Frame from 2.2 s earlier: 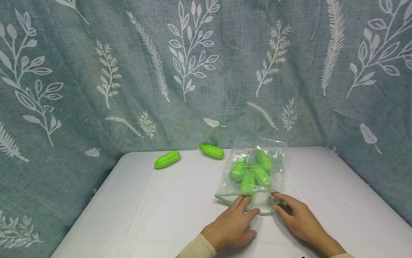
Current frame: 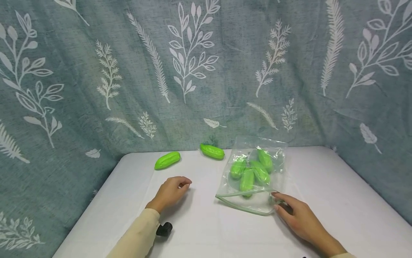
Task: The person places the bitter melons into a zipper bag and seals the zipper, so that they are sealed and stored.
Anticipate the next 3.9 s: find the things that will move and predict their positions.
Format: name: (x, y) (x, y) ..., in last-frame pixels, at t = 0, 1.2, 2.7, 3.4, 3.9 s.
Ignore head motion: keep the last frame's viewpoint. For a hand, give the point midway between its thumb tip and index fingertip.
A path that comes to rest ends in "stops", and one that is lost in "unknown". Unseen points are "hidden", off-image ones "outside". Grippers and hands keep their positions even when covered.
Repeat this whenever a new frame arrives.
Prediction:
left hand: (196, 182) (167, 163) (170, 160) stops

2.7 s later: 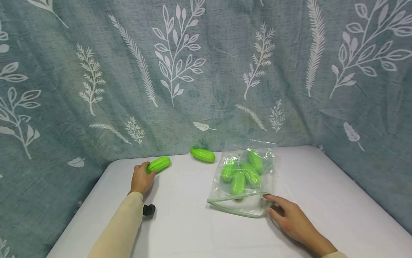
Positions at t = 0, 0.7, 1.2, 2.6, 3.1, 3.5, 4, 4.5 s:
green bitter melon: (159, 165) (158, 166) (158, 163) (168, 165) (175, 168) (182, 170) (185, 174) (187, 178)
left hand: (159, 165) (158, 167) (160, 166) (172, 164) (179, 167) (186, 170) (189, 173) (191, 176)

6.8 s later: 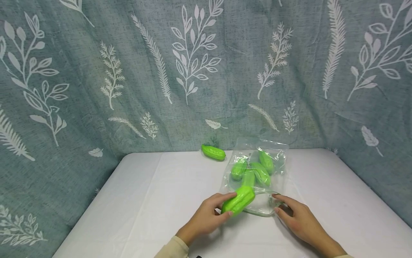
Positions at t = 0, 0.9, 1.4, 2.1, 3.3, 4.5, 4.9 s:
green bitter melon: (239, 201) (247, 210) (248, 209) (251, 208) (257, 203) (260, 199) (262, 196)
left hand: (238, 200) (246, 210) (248, 208) (253, 208) (258, 208) (263, 217) (263, 216)

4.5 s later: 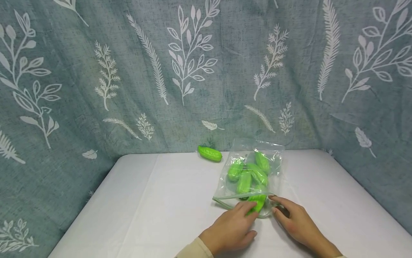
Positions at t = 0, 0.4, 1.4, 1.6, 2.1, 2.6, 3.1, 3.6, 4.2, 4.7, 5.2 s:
green bitter melon: (256, 200) (258, 197) (260, 194) (260, 193) (263, 188) stops
left hand: (260, 218) (260, 217) (262, 223) (262, 223) (265, 219) (268, 217) (254, 204) (234, 185) (220, 178) stops

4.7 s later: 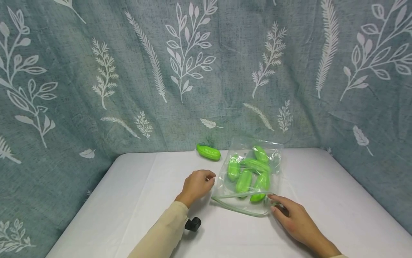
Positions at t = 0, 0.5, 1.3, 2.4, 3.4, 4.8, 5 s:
left hand: (219, 176) (217, 174) (217, 164) (218, 156) (220, 152) (215, 151) (213, 150)

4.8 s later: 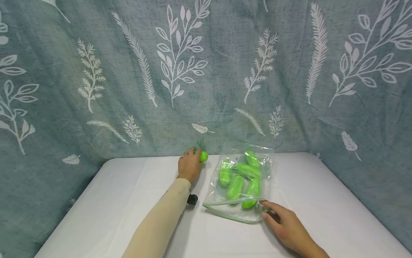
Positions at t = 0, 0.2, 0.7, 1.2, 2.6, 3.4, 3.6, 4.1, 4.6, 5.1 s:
green bitter melon: (198, 156) (198, 154) (196, 156) (195, 159) (201, 178) (207, 190) (209, 193) (213, 197) (223, 206) (228, 216)
left hand: (207, 155) (205, 154) (201, 154) (204, 154) (204, 177) (207, 192) (210, 194) (213, 197) (220, 205) (225, 215)

